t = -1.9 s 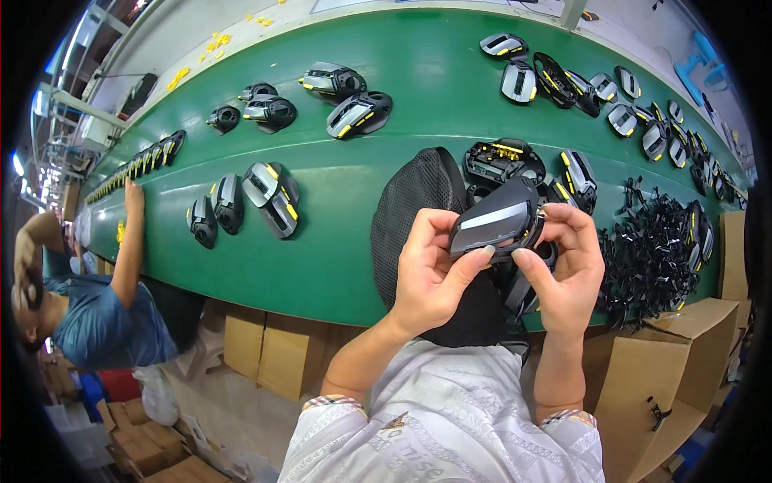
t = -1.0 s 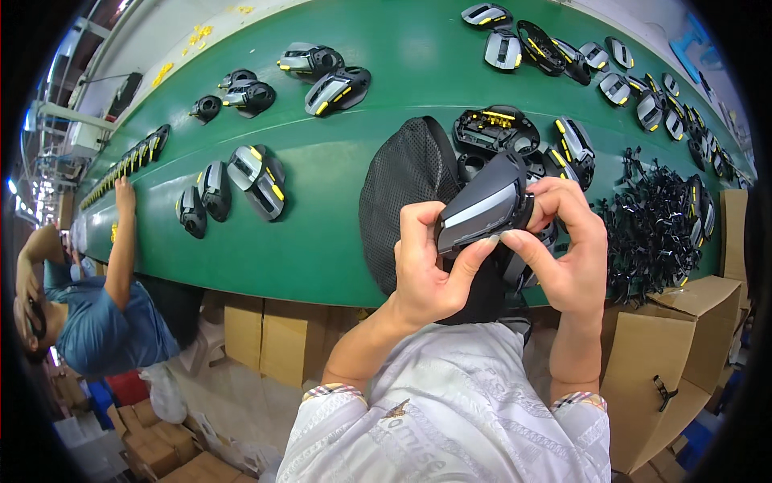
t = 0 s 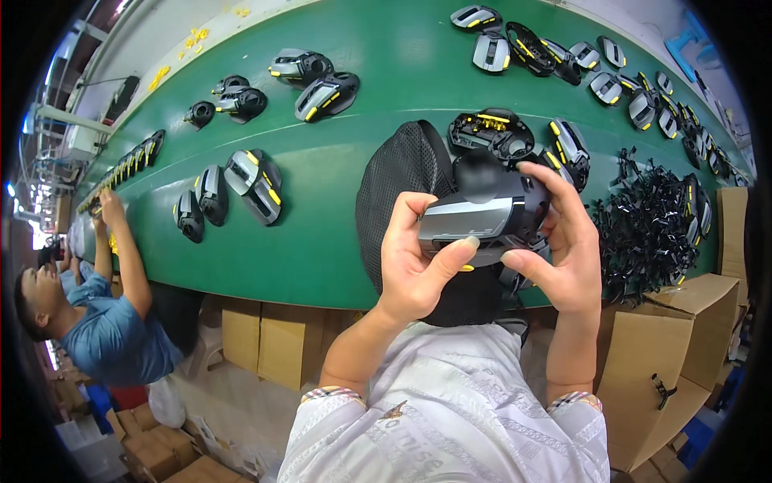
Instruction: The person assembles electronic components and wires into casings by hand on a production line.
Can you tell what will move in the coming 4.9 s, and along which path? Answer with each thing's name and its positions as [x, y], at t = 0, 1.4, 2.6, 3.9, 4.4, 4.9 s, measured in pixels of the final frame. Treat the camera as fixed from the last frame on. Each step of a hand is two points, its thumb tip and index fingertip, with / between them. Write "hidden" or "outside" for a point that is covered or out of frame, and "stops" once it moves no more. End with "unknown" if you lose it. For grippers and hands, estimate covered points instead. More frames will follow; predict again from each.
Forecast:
grey and black mouse shell: [485, 217] [363, 82] [340, 78] stops
grey and black mouse shell: [491, 52] [491, 52] [427, 102] [465, 161] [461, 162] [471, 159]
small black plastic bracket: hidden hidden hidden [644, 170] [647, 156] [627, 163]
left hand: [475, 244]/[442, 210] [347, 64]/[324, 53] [419, 116]/[415, 85] [441, 172]/[446, 151] [440, 166]/[444, 145] [443, 166]/[448, 144]
right hand: [506, 261]/[531, 170] [628, 212]/[638, 194] [621, 169]/[623, 162] [650, 175]/[652, 161] [654, 175]/[656, 163] [638, 181]/[637, 170]

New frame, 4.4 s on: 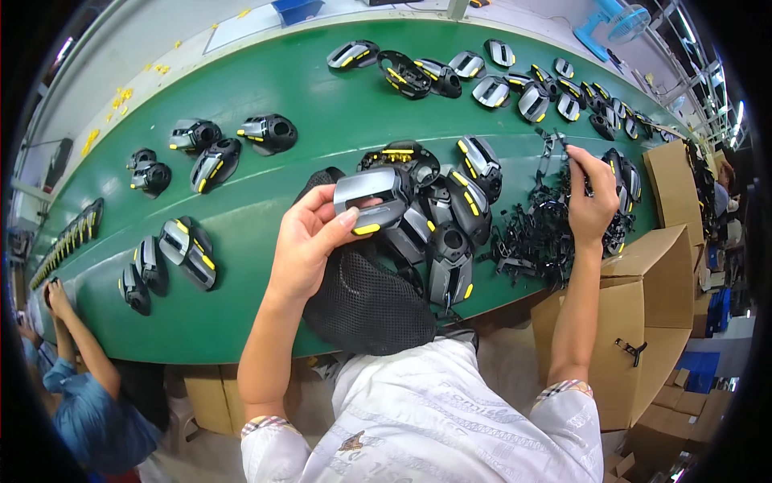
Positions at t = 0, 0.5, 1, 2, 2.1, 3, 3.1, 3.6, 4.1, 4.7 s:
grey and black mouse shell: [373, 199] [376, 194] [370, 204] [396, 209] [389, 209] [395, 215] [395, 214] [406, 228] [303, 123] [274, 136]
grey and black mouse shell: [352, 54] [352, 54] [352, 54] [352, 54] [352, 54] [352, 54] [352, 54] [352, 54] [352, 54] [311, 66]
small black plastic bracket: [558, 145] [540, 156] [526, 162] [428, 205] [420, 209] hidden hidden hidden hidden hidden
left hand: [357, 204]/[358, 182] [359, 203]/[362, 181] [355, 211]/[360, 188] [385, 242]/[369, 212] [382, 231]/[361, 208] [385, 247]/[358, 222] [390, 244]/[357, 224] [387, 261]/[363, 225] [284, 108]/[285, 109] [322, 77]/[282, 69]
right hand: [569, 160]/[568, 149] [554, 170]/[551, 160] [547, 172]/[542, 165] [421, 216]/[439, 219] [414, 225]/[436, 224] [409, 244]/[439, 228] [408, 240]/[443, 221] [426, 241]/[439, 188] [542, 195]/[552, 166] [558, 191]/[565, 175]

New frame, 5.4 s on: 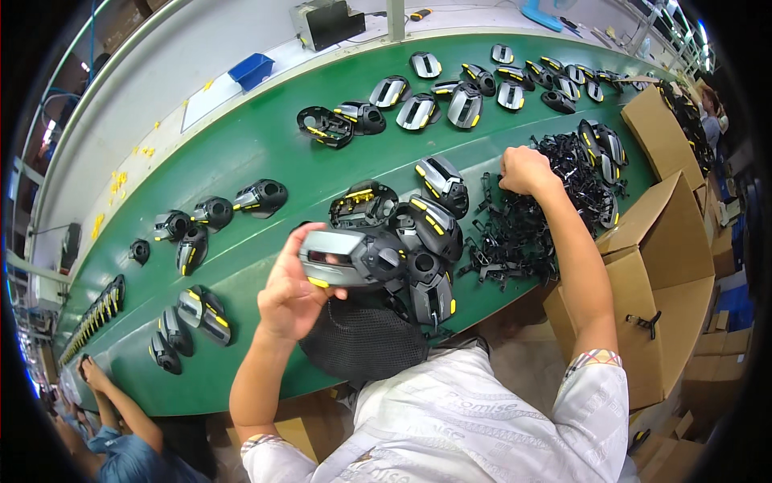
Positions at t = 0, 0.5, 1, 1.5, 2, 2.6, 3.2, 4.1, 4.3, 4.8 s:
grey and black mouse shell: [351, 258] [359, 259] [374, 252] [370, 254] [323, 281] [329, 291] [230, 250] [200, 259] stops
grey and black mouse shell: [324, 126] [324, 126] [324, 126] [324, 126] [324, 126] [324, 126] [324, 126] [256, 154] [226, 195] [358, 265]
small black plastic bracket: hidden [491, 203] [408, 238] [401, 253] hidden hidden hidden hidden hidden hidden
small black plastic bracket: hidden hidden hidden hidden hidden hidden hidden [472, 197] [492, 160] [370, 241]
left hand: [306, 287]/[324, 224] [329, 263]/[348, 240] [340, 269]/[359, 240] [360, 279]/[361, 248] [326, 309]/[310, 285] [318, 314]/[314, 284] [221, 242]/[227, 234] [282, 142]/[261, 138] [270, 173]/[266, 154] [360, 268]/[339, 202]
right hand: [509, 186]/[514, 174] [502, 201]/[502, 189] [401, 259]/[402, 249] [392, 270]/[408, 264] [345, 304]/[367, 276] [352, 322]/[363, 274] [463, 196]/[467, 167] [475, 205]/[476, 191] [497, 162]/[498, 155] [401, 238]/[393, 233]

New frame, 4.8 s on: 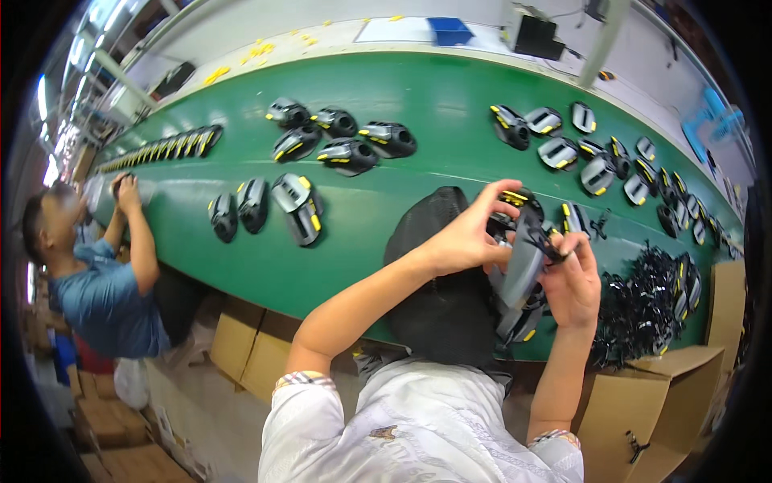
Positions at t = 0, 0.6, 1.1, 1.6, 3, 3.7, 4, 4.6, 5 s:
grey and black mouse shell: [522, 257] [569, 246] [500, 215] [517, 228] [531, 241] [531, 252] [534, 248] [546, 250] [547, 255]
small black plastic bracket: [545, 245] [611, 213] [519, 247] [542, 237] hidden hidden hidden hidden hidden
left hand: [512, 260]/[520, 194] [547, 278]/[555, 251] [479, 208]/[484, 198] [492, 227]/[498, 215] [519, 268]/[508, 243] [523, 261]/[514, 241] [523, 272]/[514, 245] stops
right hand: [574, 259]/[565, 250] [622, 235]/[618, 222] [527, 250]/[527, 250] [539, 240]/[539, 241] [544, 267]/[563, 264] [548, 266]/[566, 270] [548, 273]/[570, 275] [554, 271]/[568, 223] [556, 282]/[572, 231]

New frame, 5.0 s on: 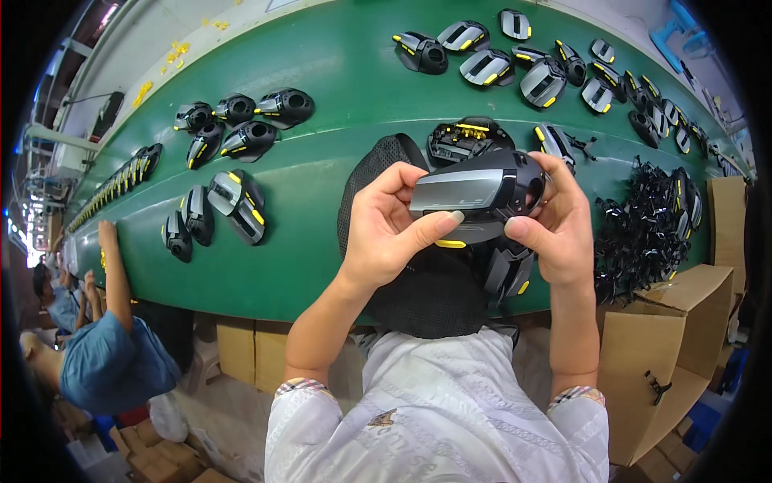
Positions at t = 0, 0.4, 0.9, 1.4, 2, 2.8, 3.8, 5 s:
grey and black mouse shell: [476, 196] [498, 209] [346, 71] [337, 71] stops
grey and black mouse shell: [421, 52] [421, 52] [421, 52] [408, 62] [438, 184] [462, 213] [470, 222] [324, 108]
small black plastic bracket: hidden hidden [575, 144] [599, 156] [499, 217] [506, 216] hidden hidden
left hand: [456, 222]/[441, 185] [471, 248]/[453, 212] [326, 68]/[306, 60] [428, 44]/[385, 35] [415, 157]/[425, 147] [463, 234]/[432, 198] [450, 250]/[423, 207] [477, 69]/[451, 59]
right hand: [506, 227]/[523, 157] [523, 219]/[524, 180] [587, 154]/[578, 134] [601, 157]/[594, 142] [503, 226]/[500, 204] [491, 231]/[507, 199] [496, 264]/[512, 176] [611, 217]/[617, 201]

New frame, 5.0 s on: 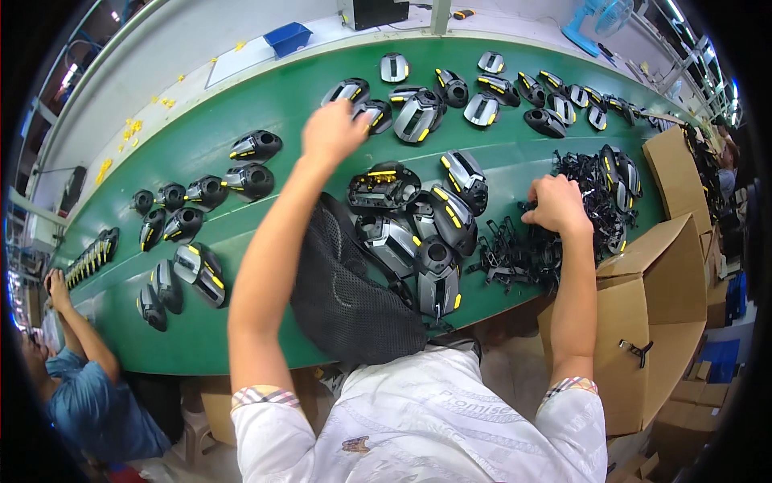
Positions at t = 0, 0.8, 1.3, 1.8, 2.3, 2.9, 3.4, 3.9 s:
grey and black mouse shell: [374, 117] [372, 118] [331, 181] [333, 210] [401, 169] [491, 165] [526, 219] [514, 192]
small black plastic bracket: hidden [533, 162] [541, 162] [550, 165] [554, 159] [537, 181] [594, 198] [586, 207]
left hand: [372, 120]/[349, 116] [381, 131]/[346, 110] [329, 196]/[324, 162] [319, 223]/[316, 202] [414, 195]/[422, 180] [514, 189]/[503, 174] [552, 193]/[538, 213] [544, 177]/[533, 174]
right hand: [534, 218]/[537, 201] [544, 154]/[549, 164] [551, 166]/[548, 159] [558, 172]/[561, 169] [563, 163]/[569, 157] [549, 188]/[562, 171] [598, 202]/[601, 180] [591, 205]/[596, 181]

